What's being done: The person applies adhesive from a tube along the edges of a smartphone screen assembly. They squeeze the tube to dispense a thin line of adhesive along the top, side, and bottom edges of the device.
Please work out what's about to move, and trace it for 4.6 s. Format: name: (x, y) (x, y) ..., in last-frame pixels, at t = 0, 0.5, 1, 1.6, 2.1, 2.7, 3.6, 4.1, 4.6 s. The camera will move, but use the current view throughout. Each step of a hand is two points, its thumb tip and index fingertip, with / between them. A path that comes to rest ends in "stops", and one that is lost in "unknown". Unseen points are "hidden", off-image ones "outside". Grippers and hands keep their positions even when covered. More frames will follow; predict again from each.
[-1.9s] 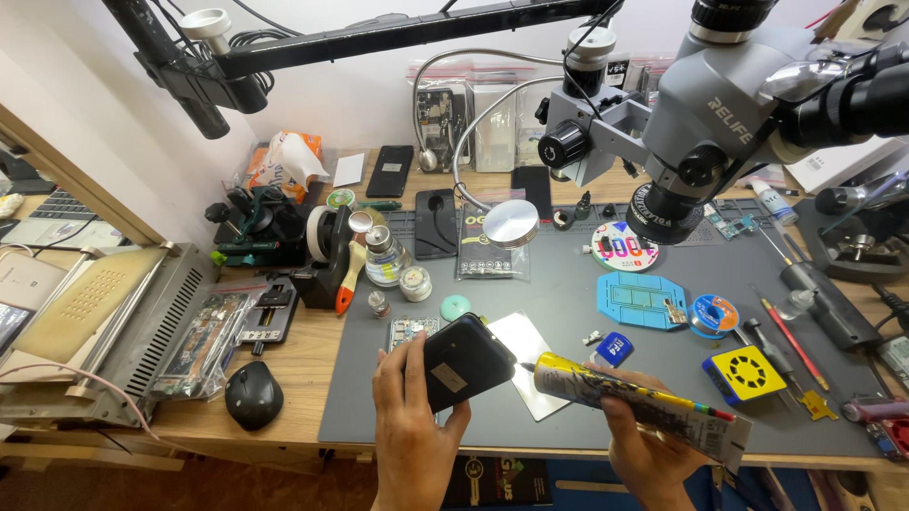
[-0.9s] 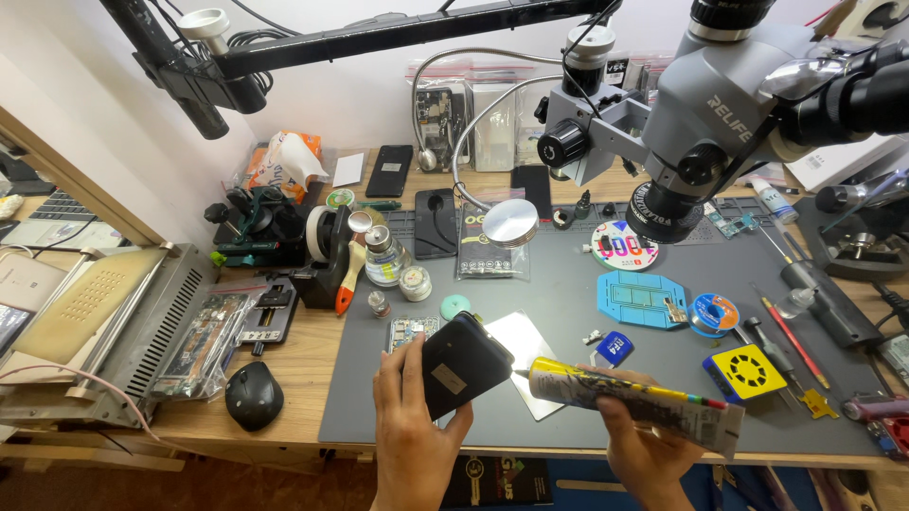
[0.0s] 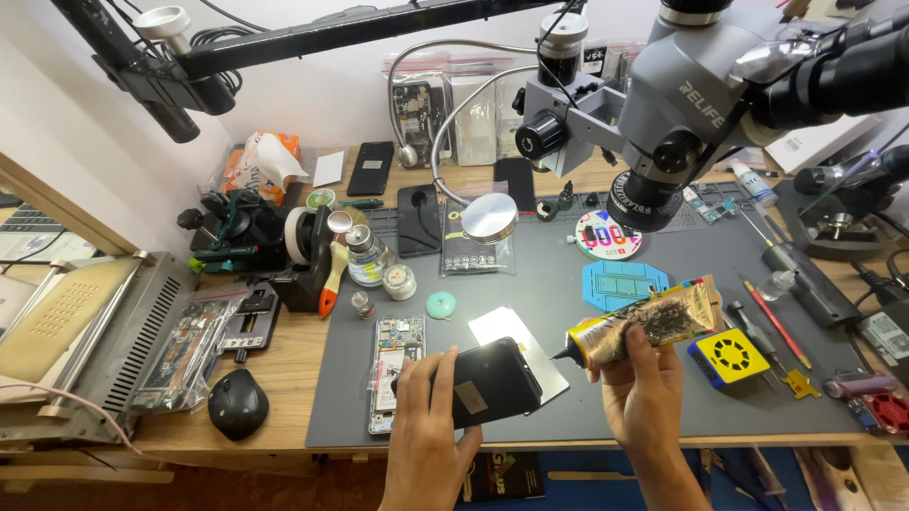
yellow and silver adhesive tube: (642, 325) (641, 338) (640, 339) (637, 340) stops
right hand: (636, 331)/(632, 315) (618, 346)/(622, 328) (617, 349)/(621, 330) (612, 351)/(619, 327) (614, 352)/(619, 328) (613, 352)/(619, 329) (607, 352)/(609, 335) stops

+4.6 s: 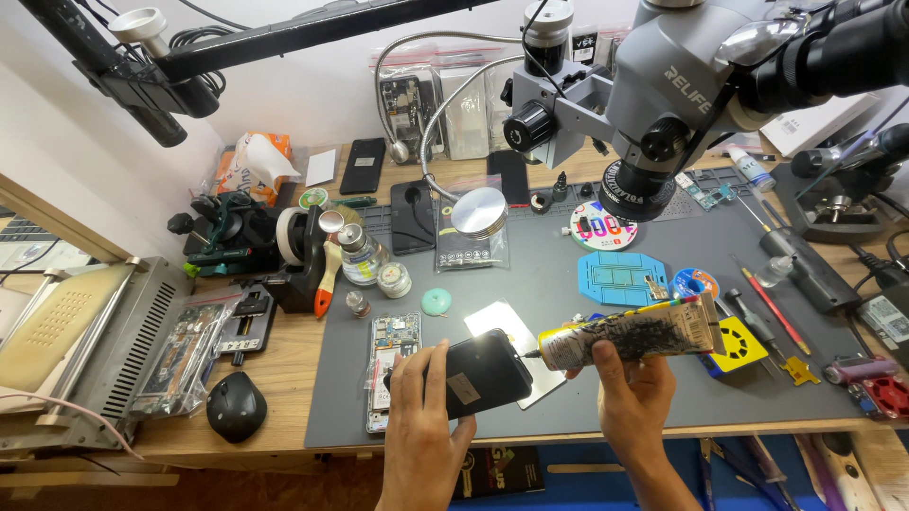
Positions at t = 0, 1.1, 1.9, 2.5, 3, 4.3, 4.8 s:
black smartphone screen assembly: (463, 376) (460, 374) (466, 377) (471, 380) (473, 381) (436, 391) (419, 375)
yellow and silver adhesive tube: (625, 334) (624, 335) (627, 335) (631, 334) (631, 332) (550, 324) (548, 319)
left hand: (465, 414)/(444, 344) (462, 413)/(441, 343) (467, 415)/(447, 345) (472, 417)/(453, 347) (471, 417)/(455, 347) (469, 443)/(409, 356) (465, 426)/(407, 347)
right hand: (601, 346)/(606, 328) (599, 347)/(602, 334) (603, 346)/(606, 333) (606, 345)/(610, 330) (606, 343)/(611, 329) (565, 307)/(569, 322) (616, 305)/(600, 280)

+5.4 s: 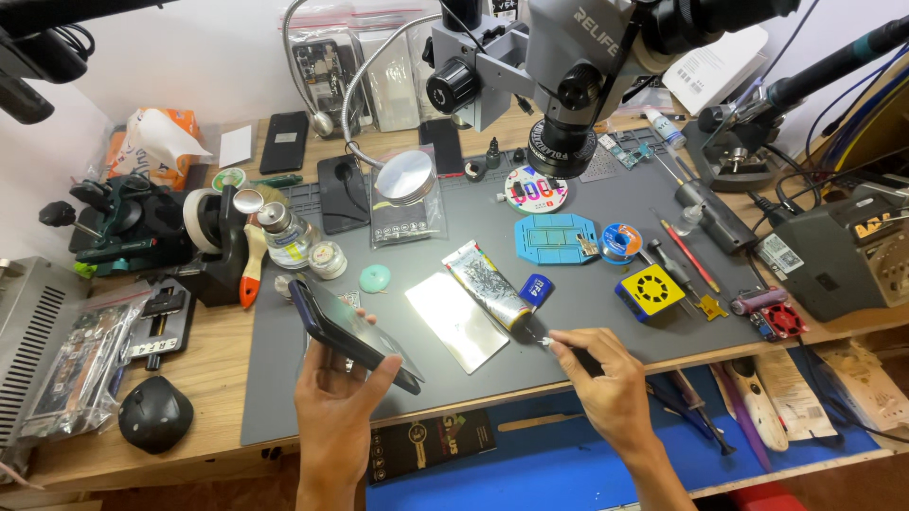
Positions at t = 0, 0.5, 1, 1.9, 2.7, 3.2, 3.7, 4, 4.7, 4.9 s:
yellow and silver adhesive tube: (490, 287) (490, 287) (490, 287) (490, 287) (483, 279) (473, 236) stops
small tube cap: (547, 342) (545, 341) (545, 343) (538, 336) (527, 324) (508, 273) stops
left hand: (394, 362)/(353, 313) (392, 360)/(350, 311) (392, 360)/(352, 314) (397, 362)/(361, 316) (401, 366)/(367, 318) (402, 365)/(364, 310) (396, 365)/(363, 316) (399, 365)/(365, 315) (381, 352)/(365, 307) (377, 351)/(366, 307)
right hand: (555, 348)/(551, 336) (553, 349)/(550, 343) (551, 351)/(551, 346) (536, 351)/(541, 339) (533, 337)/(504, 296) (512, 288)/(519, 272) (525, 275)/(517, 248) (514, 282)/(512, 262) (499, 304)/(507, 307) (504, 300)/(505, 293)

